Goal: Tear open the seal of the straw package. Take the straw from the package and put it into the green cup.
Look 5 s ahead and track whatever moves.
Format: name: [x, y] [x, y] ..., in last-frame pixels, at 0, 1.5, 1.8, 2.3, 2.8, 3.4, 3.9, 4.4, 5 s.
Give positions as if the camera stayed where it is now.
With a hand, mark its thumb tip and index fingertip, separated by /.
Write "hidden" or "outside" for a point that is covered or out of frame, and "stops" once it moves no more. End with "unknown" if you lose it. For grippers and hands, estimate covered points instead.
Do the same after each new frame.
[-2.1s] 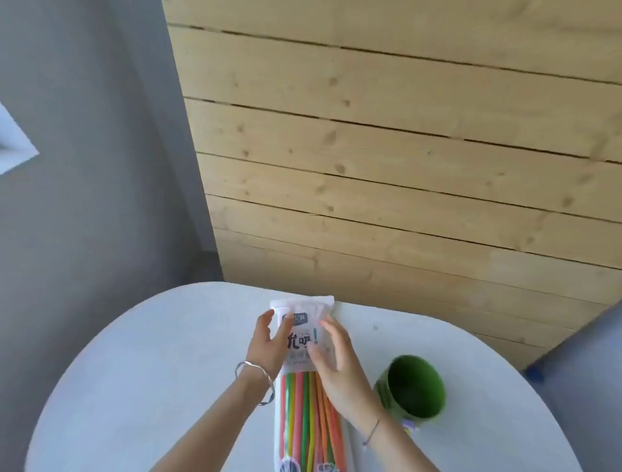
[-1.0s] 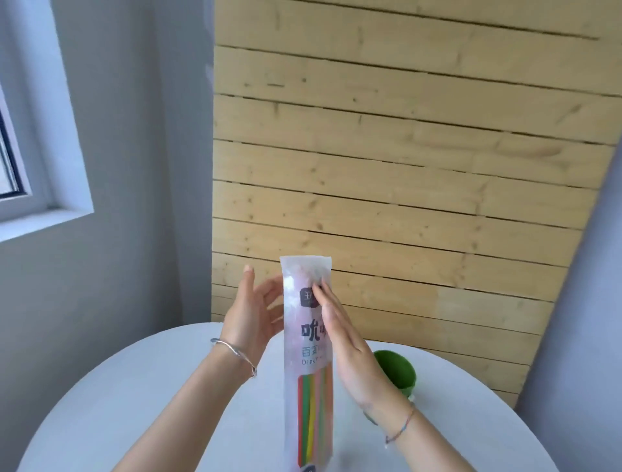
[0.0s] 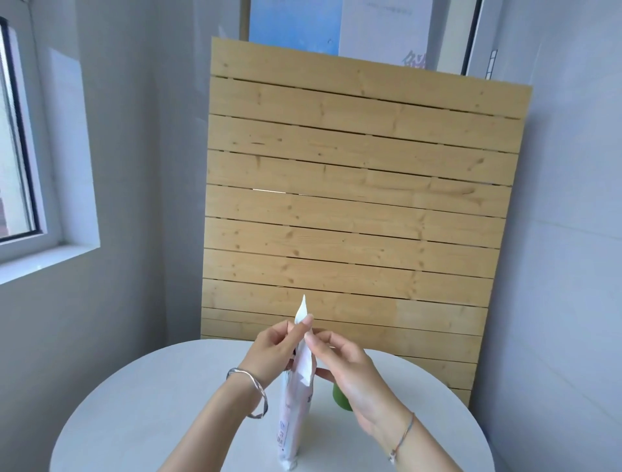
plastic straw package: [296, 389] [299, 383] [288, 363] [275, 320] [285, 345] [292, 322] [266, 361] [231, 370] [233, 372]
bunch of yellow, pink and green straws: hidden hidden hidden hidden hidden hidden hidden [325, 347] [351, 347]
left hand: [317, 317]/[303, 343] [304, 320]/[300, 348] [265, 304]/[271, 327] [276, 332]/[277, 344] [286, 316]/[314, 331] [337, 351]/[331, 338] [297, 346]/[310, 347] [266, 346]/[277, 343] [272, 352]/[277, 345]
right hand: [304, 332]/[301, 353] [305, 335]/[298, 346] [304, 313]/[301, 327] [291, 284]/[292, 296] [309, 321]/[302, 327] [354, 352]/[336, 350] [342, 346]/[345, 354] [368, 327]/[366, 336] [359, 330]/[361, 339]

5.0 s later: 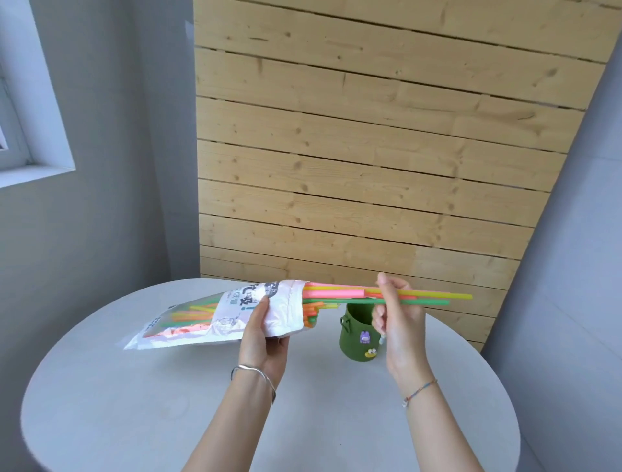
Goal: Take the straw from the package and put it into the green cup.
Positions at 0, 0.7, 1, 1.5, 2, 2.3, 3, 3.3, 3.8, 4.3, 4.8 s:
plastic straw package: [224, 316] [245, 313] [229, 311] [234, 307] [234, 304] [246, 308] [247, 318] [234, 321] [249, 315] [235, 312] [235, 309]
bunch of yellow, pink and green straws: [367, 296] [415, 305] [457, 277] [410, 276] [395, 289] stops
bunch of orange, yellow and blue straws: hidden hidden hidden hidden hidden [351, 310] [359, 311] [379, 307] [403, 309] [476, 257] [401, 281]
left hand: [271, 296]/[277, 289] [296, 301]/[296, 297] [279, 293]/[277, 289] [285, 293]/[284, 289] [286, 290]/[284, 286] [298, 298]/[296, 291] [298, 302]/[297, 298] [285, 301]/[288, 297] [298, 304]/[298, 298] [284, 294]/[283, 290] [285, 292]/[282, 287]
right hand: [378, 276]/[380, 287] [362, 284]/[363, 292] [425, 259]/[419, 272] [390, 278]/[386, 289] [392, 283]/[401, 293] [372, 283]/[363, 304] [364, 292]/[356, 303] [407, 284]/[394, 300] [371, 292]/[358, 305] [459, 241]/[437, 261] [396, 257]/[394, 280]

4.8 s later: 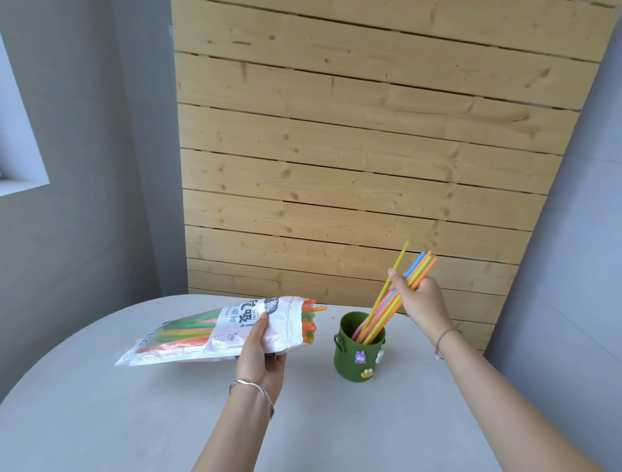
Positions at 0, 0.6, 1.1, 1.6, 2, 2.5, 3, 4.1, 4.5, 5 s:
plastic straw package: [220, 332] [229, 326] [250, 327] [251, 292] [242, 333] [234, 347] [246, 348] [238, 334] [233, 334] [233, 331]
bunch of pink and orange straws: hidden hidden hidden hidden hidden [355, 339] [406, 336] [389, 291] [391, 296] [394, 293]
left hand: [273, 312]/[270, 305] [283, 310]/[282, 306] [264, 308]/[307, 308] [307, 319]/[296, 308] [280, 321]/[288, 321] [275, 325]/[287, 325] [289, 327]/[297, 325] [276, 309]/[281, 307] stops
right hand: [391, 270]/[390, 294] [384, 287]/[402, 289] [320, 326]/[341, 294] [364, 329]/[337, 323] [339, 325]/[336, 335] [357, 312]/[357, 322] [364, 312]/[356, 323] [376, 276]/[386, 296] [389, 270]/[415, 255] [378, 296]/[375, 303]

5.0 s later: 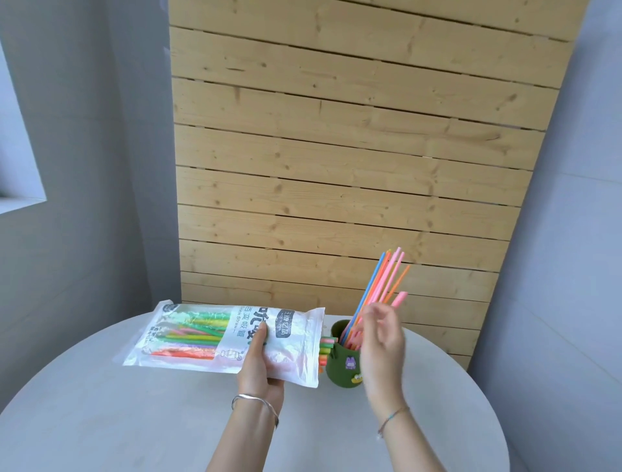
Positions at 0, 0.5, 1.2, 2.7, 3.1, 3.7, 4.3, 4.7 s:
plastic straw package: [228, 341] [215, 350] [221, 355] [227, 346] [226, 351] [218, 356] [232, 359] [229, 356]
bunch of green and pink straws: hidden [324, 340] [370, 331] [373, 307] [378, 306] stops
bunch of yellow, green and pink straws: hidden hidden hidden hidden [331, 349] [336, 340] [363, 343] [384, 336]
left hand: [271, 322]/[276, 316] [255, 325]/[261, 320] [264, 331]/[269, 329] [267, 322]/[271, 319] [269, 327]/[275, 325] [258, 330]/[268, 325] [271, 336]/[279, 332] [266, 333]/[273, 333]
right hand: [365, 304]/[362, 310] [337, 324]/[336, 334] [363, 314]/[359, 325] [383, 288]/[404, 287] [313, 333]/[316, 348] [358, 318]/[361, 327] [341, 327]/[338, 338] [359, 319]/[349, 331]

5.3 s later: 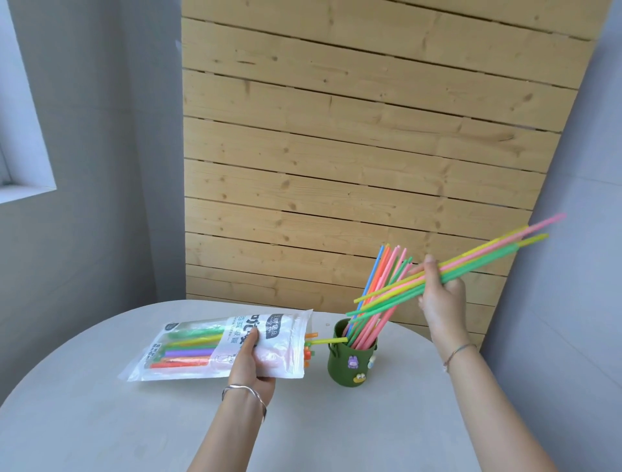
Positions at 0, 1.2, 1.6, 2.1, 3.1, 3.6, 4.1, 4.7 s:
plastic straw package: [224, 346] [224, 344] [226, 346] [220, 345] [217, 348] [221, 344] [232, 324] [228, 308]
bunch of yellow, green and pink straws: [449, 270] [384, 301] [384, 301] [384, 301] hidden hidden hidden hidden
bunch of yellow and orange straws: hidden [330, 342] [322, 347] [333, 343] [406, 280] [380, 301] stops
left hand: [260, 325]/[271, 326] [262, 325]/[271, 323] [267, 325]/[274, 326] [262, 322]/[266, 322] [258, 323]/[264, 323] [261, 320]/[267, 319] [280, 321]/[275, 321] [284, 317]/[272, 317]
right hand: [428, 257]/[408, 276] [367, 311]/[360, 323] [316, 335]/[311, 344] [342, 329]/[345, 329] [395, 268]/[396, 293] [369, 291]/[384, 295] [343, 333]/[316, 331] [335, 337]/[324, 336]

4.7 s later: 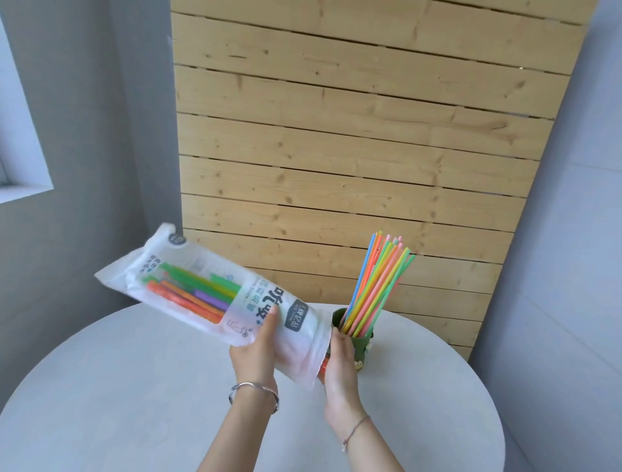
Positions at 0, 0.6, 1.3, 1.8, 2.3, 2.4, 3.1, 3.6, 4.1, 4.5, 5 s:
plastic straw package: [225, 300] [206, 337] [231, 341] [215, 342] [220, 337] [226, 336] [214, 337] stops
bunch of purple, green and orange straws: hidden [326, 330] [367, 329] [423, 282] [420, 259] [407, 265] [413, 247] [376, 277] [367, 289] [361, 290] [361, 290]
left hand: [281, 307]/[269, 307] [247, 314]/[252, 315] [269, 321]/[272, 322] [254, 317]/[258, 316] [257, 315]/[261, 315] [264, 314]/[269, 316] [252, 313]/[256, 313] stops
right hand: [331, 326]/[320, 325] [361, 305]/[353, 317] [326, 316]/[325, 323] [404, 269]/[397, 283] [405, 249]/[404, 266] [387, 257]/[386, 273] [392, 243]/[391, 258] [359, 272]/[368, 287] [351, 267]/[366, 283] [364, 250]/[401, 206] [367, 239]/[377, 213]

